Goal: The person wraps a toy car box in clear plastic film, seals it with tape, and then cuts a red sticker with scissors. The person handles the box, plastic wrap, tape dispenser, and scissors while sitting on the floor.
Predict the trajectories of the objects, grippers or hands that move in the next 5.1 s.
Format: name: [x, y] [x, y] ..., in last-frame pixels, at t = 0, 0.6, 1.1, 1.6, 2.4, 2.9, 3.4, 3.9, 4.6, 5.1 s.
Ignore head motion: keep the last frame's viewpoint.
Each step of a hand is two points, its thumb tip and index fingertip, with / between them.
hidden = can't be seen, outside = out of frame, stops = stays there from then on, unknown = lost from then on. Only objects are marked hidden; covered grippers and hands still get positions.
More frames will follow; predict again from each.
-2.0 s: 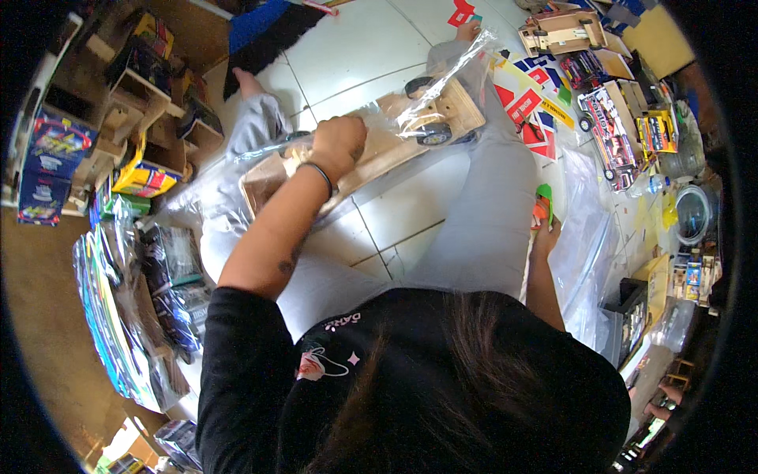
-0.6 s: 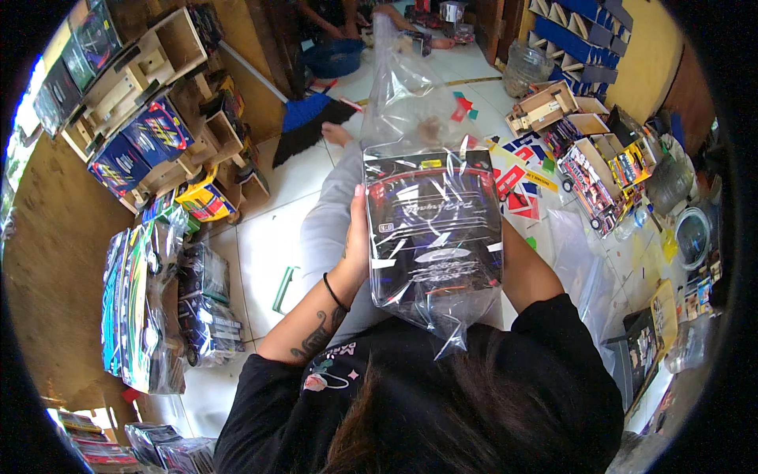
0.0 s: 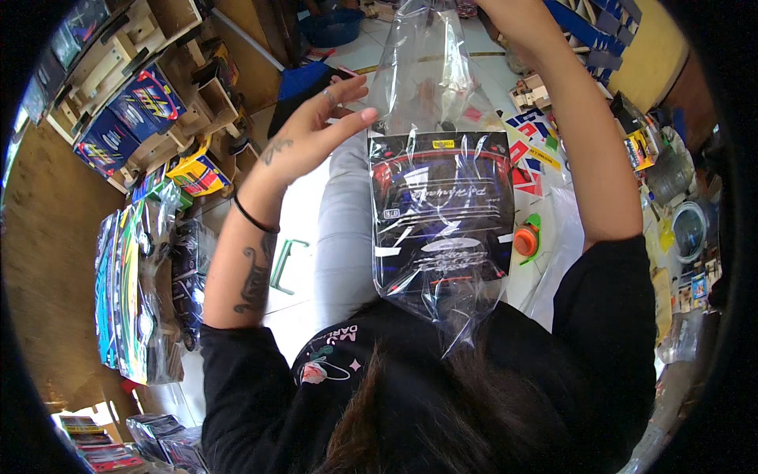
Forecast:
black toy bus in clear plastic wrap: [441, 213] [447, 206] [442, 210] [444, 214] [438, 198] [442, 137] [433, 143] [444, 159] [432, 152] [441, 144]
green and orange tape dispenser: [527, 239] [527, 239] [527, 239] [527, 239] [527, 239] [524, 239] [499, 79] [353, 122] [574, 165] [518, 191]
left hand: [370, 114]/[359, 80] [441, 69]/[429, 68] [443, 99]/[430, 37] [429, 265]/[461, 206] [410, 242]/[445, 203] [402, 165]/[443, 121] [428, 205]/[445, 153] [429, 215]/[448, 161] [415, 219]/[434, 174] [430, 248]/[460, 197]
right hand: [437, 3]/outside [421, 101]/[414, 82] [424, 81]/[414, 84] [429, 121]/[416, 115] [492, 295]/[471, 272] [518, 244]/[532, 248] [541, 65]/[529, 6] [395, 130]/[326, 129] [621, 192]/[590, 163] [519, 203]/[516, 186]

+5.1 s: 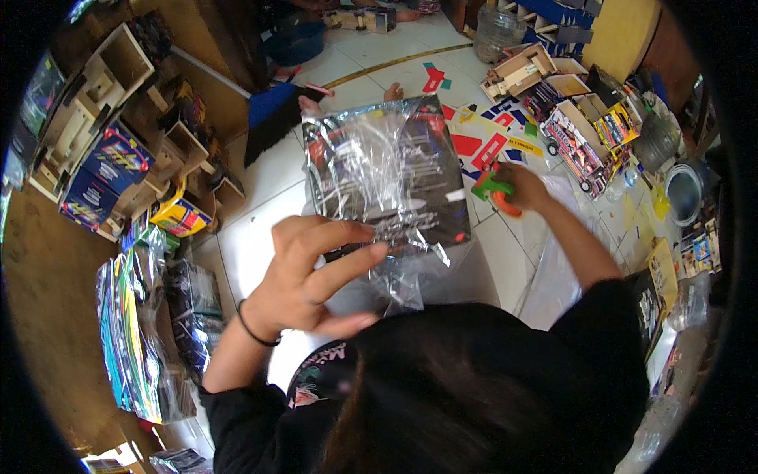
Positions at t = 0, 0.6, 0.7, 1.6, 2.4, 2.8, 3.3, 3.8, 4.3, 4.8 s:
black toy bus in clear plastic wrap: [386, 178] [356, 141] [354, 140] [394, 159] [376, 174] [374, 174] [366, 178] [370, 172] [361, 178] [365, 179]
green and orange tape dispenser: [497, 191] [500, 229] stops
left hand: [390, 286]/[410, 234] [396, 34]/[367, 35] [389, 32]/[357, 34] [330, 134]/[336, 113] [307, 163]/[305, 126] [308, 161]/[300, 126] [314, 161]/[258, 103] [383, 235]/[375, 164] [372, 230]/[356, 132] [377, 247]/[373, 184]
right hand: [502, 200]/[497, 183] [461, 146]/[471, 121] [415, 117]/[434, 97] [463, 49]/[421, 41] [341, 81]/[323, 46] [322, 46]/[318, 44] [320, 40]/[323, 18] [341, 103]/[329, 97] [403, 240]/[370, 202] [508, 231]/[525, 215]

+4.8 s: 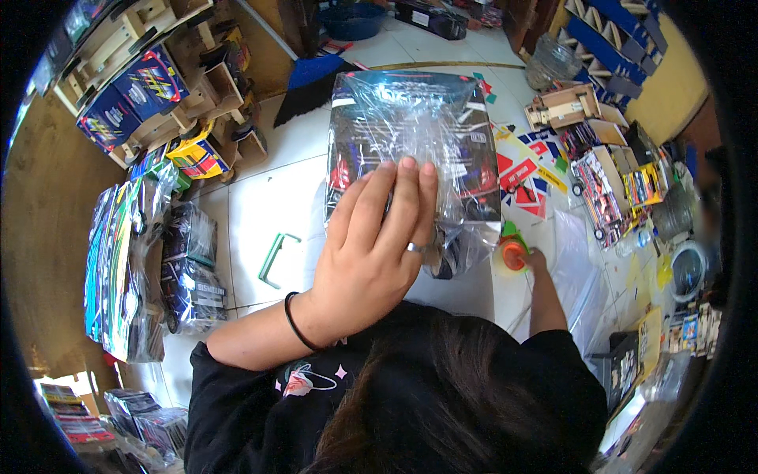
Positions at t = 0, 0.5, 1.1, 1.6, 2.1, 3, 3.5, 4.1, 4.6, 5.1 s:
black toy bus in clear plastic wrap: [415, 160] [415, 159] [430, 185] [423, 162] [435, 187] [435, 207] [415, 191] [406, 176] [400, 179] [412, 138]
green and orange tape dispenser: [512, 250] [608, 183] [284, 147] [621, 109] [311, 151] [259, 340] [237, 178] [575, 210] [526, 240] [513, 256]
left hand: [407, 232]/[423, 167] [404, 227]/[422, 169] [407, 231]/[421, 180] [419, 226]/[437, 179] [416, 230]/[439, 178] [424, 243]/[449, 193] [408, 227]/[431, 179] [381, 235]/[406, 201] [381, 267]/[388, 250] [543, 282]/[549, 204]
right hand: [515, 257]/[534, 245] [614, 206]/[617, 185] [387, 134]/[373, 105] [642, 67]/[595, 9] [533, 157]/[472, 110] [424, 147]/[353, 115] [425, 184]/[392, 157] [640, 246]/[604, 208] [537, 247]/[514, 237] [519, 257]/[527, 253]

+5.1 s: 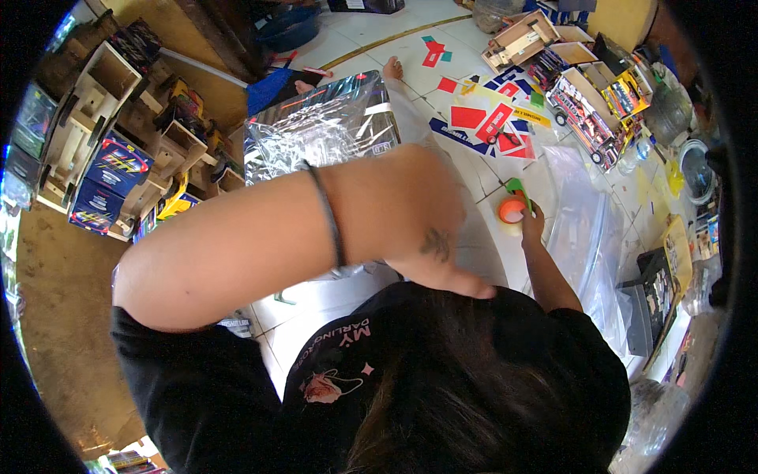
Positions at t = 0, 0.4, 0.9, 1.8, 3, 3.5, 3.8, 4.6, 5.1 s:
black toy bus in clear plastic wrap: [322, 142] [320, 175] [377, 150] [319, 184] [383, 197] [377, 204] [382, 204] [376, 210] [377, 215]
left hand: [506, 242]/[498, 152] [246, 140]/[270, 120] [315, 126]/[273, 81] [259, 360]/[306, 315] [321, 211]/[327, 189] [365, 249]/[348, 223] [359, 237]/[351, 232] [376, 221]/[372, 220] [381, 221]/[376, 217]
right hand: [520, 205]/[528, 199] [402, 104]/[389, 85] [403, 45]/[358, 68] [313, 173]/[304, 146] [441, 163]/[432, 132] [445, 197]/[447, 175] [426, 225]/[424, 206] [392, 220]/[408, 195] [408, 199]/[415, 191]

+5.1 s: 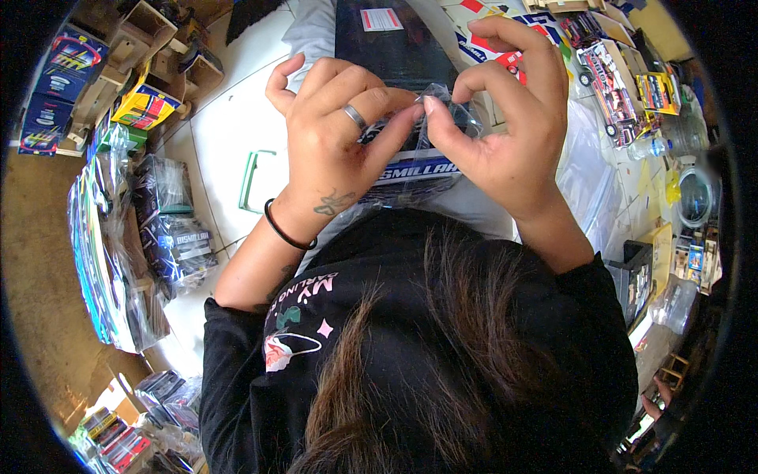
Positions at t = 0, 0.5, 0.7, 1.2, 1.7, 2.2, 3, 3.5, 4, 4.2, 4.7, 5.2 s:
left hand: [409, 112]/[404, 105] [408, 114]/[407, 108] [411, 113]/[409, 112] [376, 134]/[366, 112] [367, 125]/[357, 124] [375, 128]/[366, 122] [403, 90]/[397, 84] [349, 138]/[343, 125] [420, 122]/[406, 83] [423, 96]/[409, 86] [417, 63]/[418, 70] [406, 87]/[396, 77]
right hand: [454, 91]/[471, 82] [460, 100]/[467, 93] [457, 91]/[449, 97] [455, 117]/[449, 87] [443, 127]/[441, 93] [448, 147]/[436, 92] [439, 77]/[443, 71] [456, 133]/[454, 120] [437, 98]/[437, 80] [448, 75]/[449, 73] [443, 78]/[447, 61] [444, 81]/[441, 74]

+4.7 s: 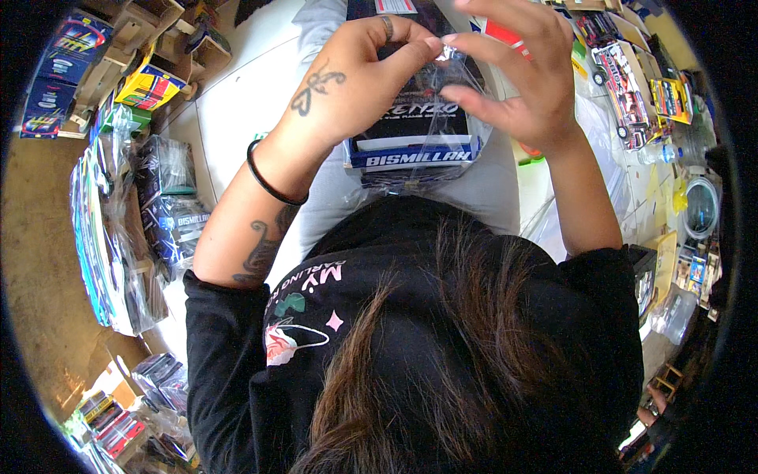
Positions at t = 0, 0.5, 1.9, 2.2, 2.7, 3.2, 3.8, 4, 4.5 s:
left hand: [433, 45]/[433, 54] [420, 70]/[410, 59] [427, 64]/[430, 74] [425, 94]/[422, 79] [395, 85]/[393, 77] [428, 73]/[431, 85] [422, 101]/[415, 90] [411, 99]/[408, 91] [428, 105]/[417, 95]
right hand: [459, 63]/[464, 44] [461, 65]/[457, 58] [450, 75]/[460, 57] [451, 87]/[460, 79] [453, 90]/[458, 82] [454, 93]/[456, 75] [478, 110]/[481, 95] [452, 105]/[459, 91] [450, 111]/[454, 99]

